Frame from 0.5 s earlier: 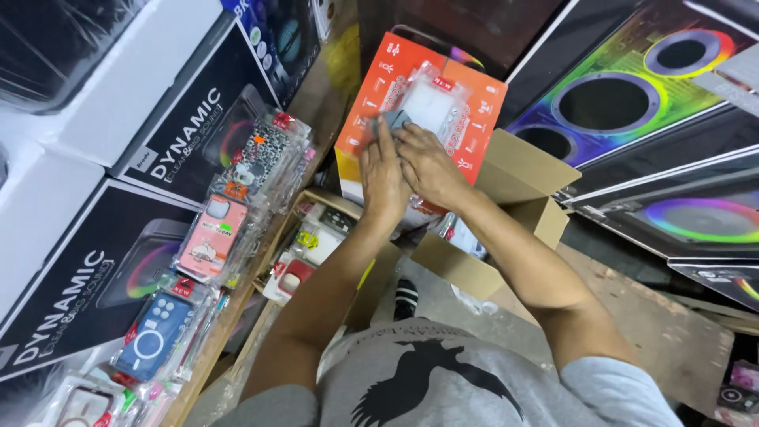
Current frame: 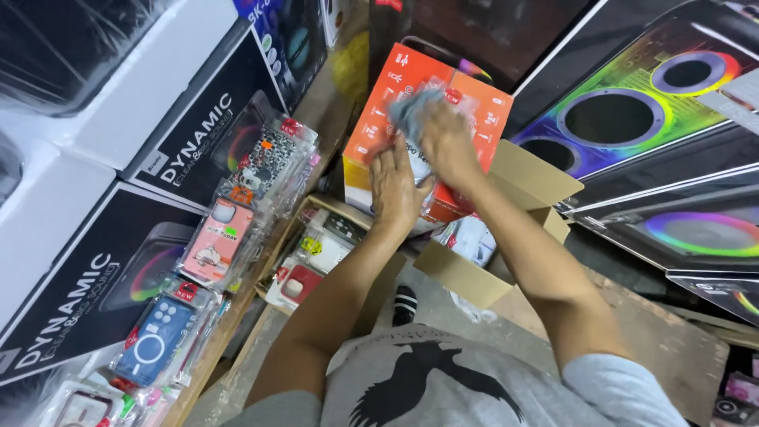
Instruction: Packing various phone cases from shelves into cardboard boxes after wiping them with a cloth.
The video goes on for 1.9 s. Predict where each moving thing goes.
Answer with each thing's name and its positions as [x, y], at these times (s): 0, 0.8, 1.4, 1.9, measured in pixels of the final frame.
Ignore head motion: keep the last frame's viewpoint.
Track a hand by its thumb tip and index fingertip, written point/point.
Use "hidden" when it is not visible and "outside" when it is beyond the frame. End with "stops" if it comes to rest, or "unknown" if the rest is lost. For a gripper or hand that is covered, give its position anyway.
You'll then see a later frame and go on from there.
grey-blue wiping cloth: [414, 110] [487, 88] [415, 103] [414, 98]
white phone case in clear plastic sleeve: [420, 140] [423, 130] [406, 146] [404, 143]
left hand: [430, 180]/[400, 133] [386, 133]/[418, 136] [407, 147]/[396, 149] [401, 151]/[390, 152]
right hand: [427, 129]/[420, 109] [495, 113]/[499, 86] [438, 116]/[426, 102] [438, 112]/[424, 99]

